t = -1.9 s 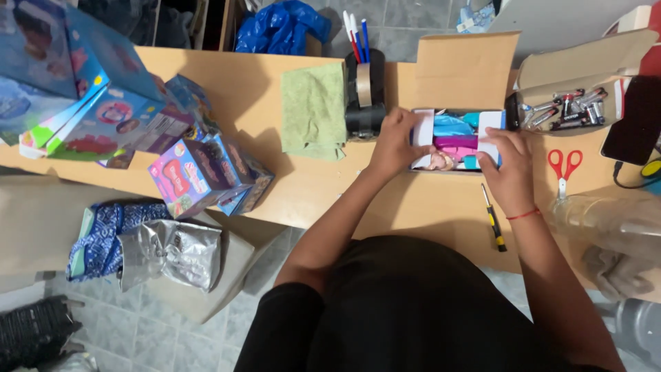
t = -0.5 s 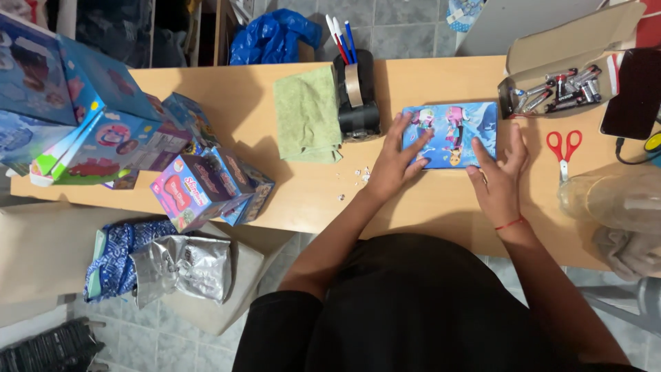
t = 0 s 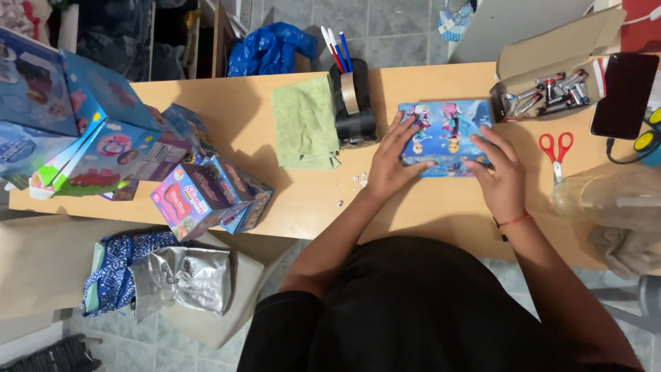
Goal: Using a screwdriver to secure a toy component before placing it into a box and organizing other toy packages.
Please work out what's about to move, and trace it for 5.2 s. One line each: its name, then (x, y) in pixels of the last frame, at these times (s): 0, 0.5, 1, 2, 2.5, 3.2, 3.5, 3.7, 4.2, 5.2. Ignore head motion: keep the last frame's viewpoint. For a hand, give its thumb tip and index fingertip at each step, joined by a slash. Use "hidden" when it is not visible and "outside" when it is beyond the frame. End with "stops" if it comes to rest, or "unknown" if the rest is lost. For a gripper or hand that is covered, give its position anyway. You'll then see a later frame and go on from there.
blue Frozen toy box: (446, 137) (429, 219) (428, 219) (413, 226) stops
left hand: (436, 164)/(419, 126) (406, 195)/(403, 186) (407, 199)/(403, 194) (408, 217)/(405, 197) (406, 215)/(404, 198) (406, 214)/(404, 198) (407, 213)/(403, 198) (409, 213)/(404, 198) (409, 214)/(405, 195) (389, 198)/(385, 171)
right hand: (461, 162)/(471, 137) (459, 202)/(456, 193) (457, 200)/(457, 193) (420, 199)/(422, 199) (421, 198)/(419, 196) (423, 198)/(420, 203) (430, 203)/(424, 203) (427, 203)/(441, 220) (419, 202)/(416, 199) (366, 128)/(371, 117)

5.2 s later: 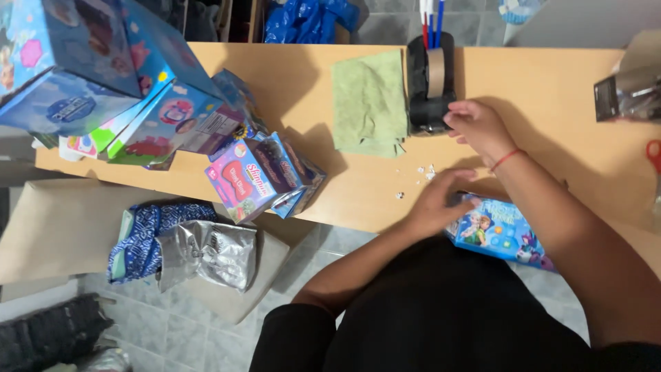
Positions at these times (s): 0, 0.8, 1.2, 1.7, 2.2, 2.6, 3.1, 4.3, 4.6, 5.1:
blue Frozen toy box: (500, 231) (510, 230) (510, 230) (510, 230) (510, 230) (520, 234) (519, 238) (531, 230) stops
black tape dispenser with pens: (432, 85) (466, 94) (468, 91) (468, 91) (469, 98) (478, 109) stops
strip of clear tape: hidden hidden (502, 137) (492, 138) (515, 132) (551, 207) (526, 261) (544, 332) (566, 351) (569, 356)
left hand: (478, 202)/(474, 171) (478, 149)/(480, 134) (481, 145)/(481, 130) (481, 144)/(480, 130) (474, 155)/(477, 131) (473, 252)/(515, 190) (486, 266)/(496, 233) (554, 343)/(553, 334) (568, 360)/(563, 353) (566, 361)/(562, 361)
right hand: (448, 118)/(451, 106) (487, 121)/(488, 117) (502, 139)/(503, 140) (491, 136)/(497, 152) (527, 129)/(528, 142) (563, 218)/(558, 225) (537, 269)/(529, 264) (544, 341)/(557, 339) (573, 361)/(586, 361) (574, 370)/(579, 339)

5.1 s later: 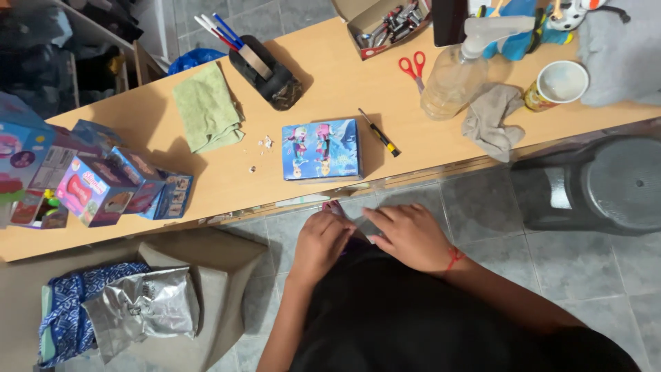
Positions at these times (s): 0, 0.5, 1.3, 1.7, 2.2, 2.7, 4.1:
strip of clear tape: (359, 226) (354, 218) (323, 181) (321, 178) stops
left hand: (355, 229)/(350, 230) (339, 219)/(335, 216) (306, 189)/(305, 186) (306, 181)/(303, 178) (305, 177)/(300, 168) (303, 178)/(299, 176) (302, 175)/(297, 174)
right hand: (373, 238)/(365, 211) (368, 221)/(364, 199) (338, 183)/(342, 183) (335, 174)/(340, 176) stops

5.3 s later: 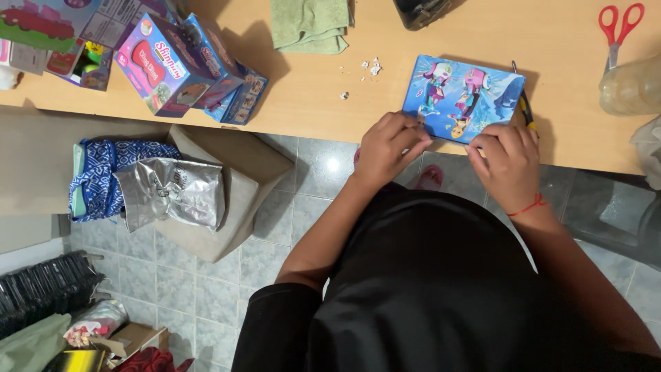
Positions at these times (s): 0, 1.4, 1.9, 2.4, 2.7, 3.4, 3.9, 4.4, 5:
blue Frozen toy box: (463, 101) (465, 90) (463, 93) (465, 90) (466, 92) (467, 92) (469, 91) (468, 88) (465, 85)
strip of clear tape: (449, 143) (443, 133) (461, 132) (462, 127) (466, 128) (460, 129) (464, 126) (464, 126) hidden
left hand: (428, 141)/(424, 136) (456, 130)/(428, 116) (446, 123)/(428, 121) (446, 137)/(462, 117) (448, 135)/(452, 122) (453, 128)/(449, 127) (445, 132)/(446, 114) (414, 132)/(433, 111) (422, 135)/(437, 120)
right hand: (471, 139)/(476, 147) (454, 147)/(455, 136) (491, 163)/(488, 136) (472, 153)/(471, 127) (486, 149)/(483, 131) (470, 130)/(477, 126) (486, 135)/(489, 123) (505, 126)/(496, 132) (484, 168)/(479, 169)

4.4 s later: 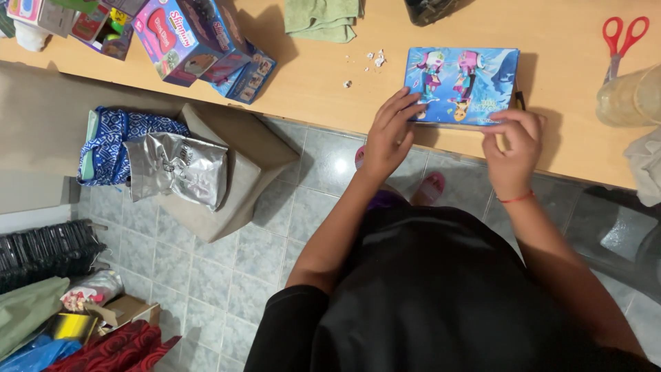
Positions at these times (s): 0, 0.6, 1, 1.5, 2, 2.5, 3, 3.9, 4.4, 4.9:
blue Frozen toy box: (461, 87) (457, 84) (457, 82) (458, 86) (457, 87) (452, 97) stops
black tape dispenser with pens: (434, 8) (434, 8) (434, 8) (434, 8) (434, 8) (434, 8) outside outside outside outside
strip of clear tape: hidden hidden hidden hidden hidden hidden outside (464, 6) outside (481, 68)
left hand: (405, 126)/(424, 106) (412, 129)/(427, 114) (408, 99)/(390, 65) (422, 75)/(410, 47) (433, 64)/(427, 43) (407, 25)/(403, 2) (431, 14)/(429, 2) (433, 10)/(431, 2) outside (473, 61)/(469, 56)
right hand: (494, 129)/(485, 133) (472, 169)/(467, 170) (505, 112)/(518, 92) (501, 85)/(510, 70) (495, 75)/(507, 68) (452, 6)/outside outside (458, 13)/(468, 16) outside (516, 70)/(480, 92)

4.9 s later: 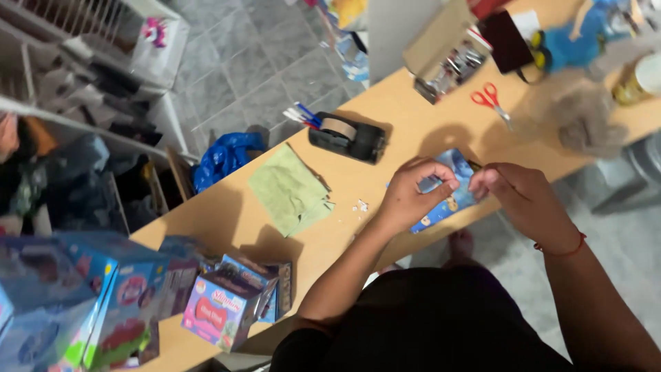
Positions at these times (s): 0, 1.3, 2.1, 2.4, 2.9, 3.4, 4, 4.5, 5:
strip of clear tape: (464, 183) (482, 167) (470, 167) (471, 167) (466, 163) (468, 168) (476, 171) hidden hidden
left hand: (457, 184)/(452, 183) (481, 156)/(475, 152) (466, 157)/(462, 153) (469, 158)/(464, 153) (462, 149)/(456, 146) (475, 158)/(465, 153) (475, 153)/(464, 150) (463, 145)/(460, 142) (425, 180)/(414, 158)
right hand: (486, 171)/(474, 192) (490, 179)/(491, 177) (474, 178)/(482, 176) (473, 180)/(485, 178) (473, 179)/(479, 178) (470, 179)/(471, 181) (475, 190)/(472, 162) (475, 196)/(479, 181) (482, 188)/(480, 164)

